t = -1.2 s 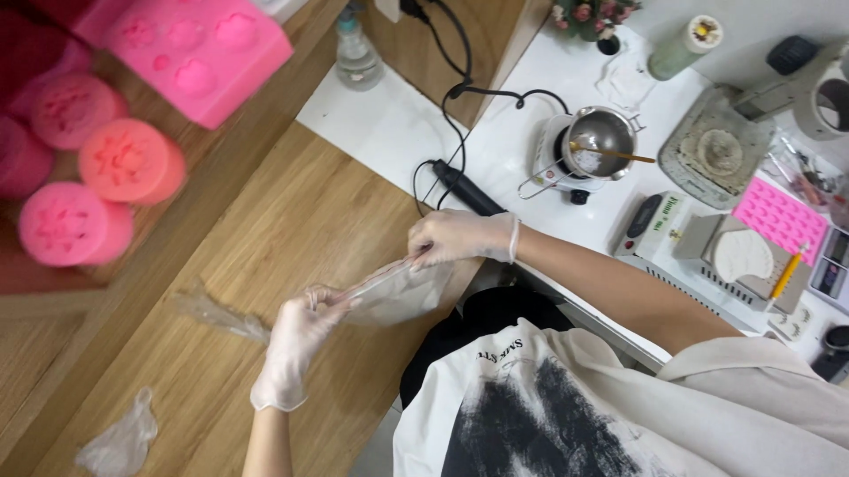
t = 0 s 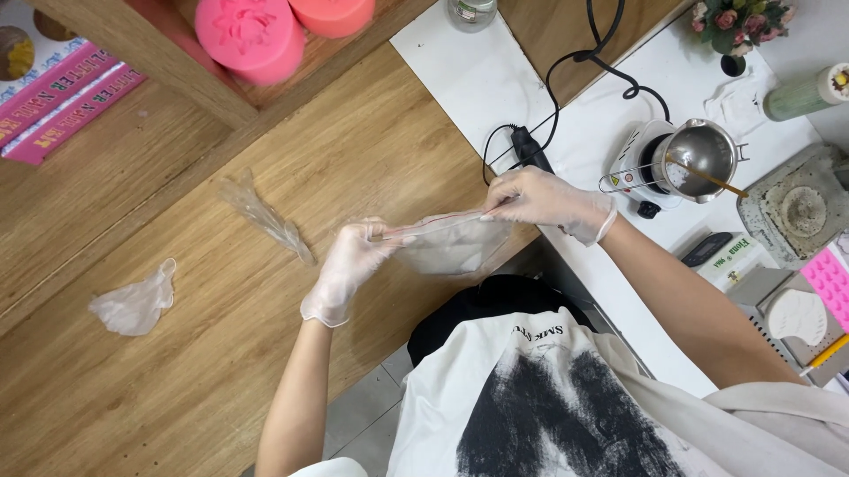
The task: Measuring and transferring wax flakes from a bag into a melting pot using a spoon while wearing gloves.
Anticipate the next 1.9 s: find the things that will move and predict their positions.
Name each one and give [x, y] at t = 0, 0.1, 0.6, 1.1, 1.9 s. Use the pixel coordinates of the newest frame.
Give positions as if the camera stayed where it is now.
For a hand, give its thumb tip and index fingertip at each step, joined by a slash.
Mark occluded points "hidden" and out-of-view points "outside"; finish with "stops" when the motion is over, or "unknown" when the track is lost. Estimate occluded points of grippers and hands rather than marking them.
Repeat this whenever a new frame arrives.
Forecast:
clear zip bag of white wax flakes: [448, 245] [446, 244] [445, 247] [448, 250] [452, 263]
left hand: [410, 243]/[401, 243] [410, 240]/[400, 245] [418, 242]/[412, 236] [426, 238]/[420, 233] [433, 240]/[430, 232]
right hand: [489, 222]/[491, 216] [487, 220]/[491, 216] [474, 227]/[473, 221] [456, 230]/[458, 224] [442, 242]/[450, 231]

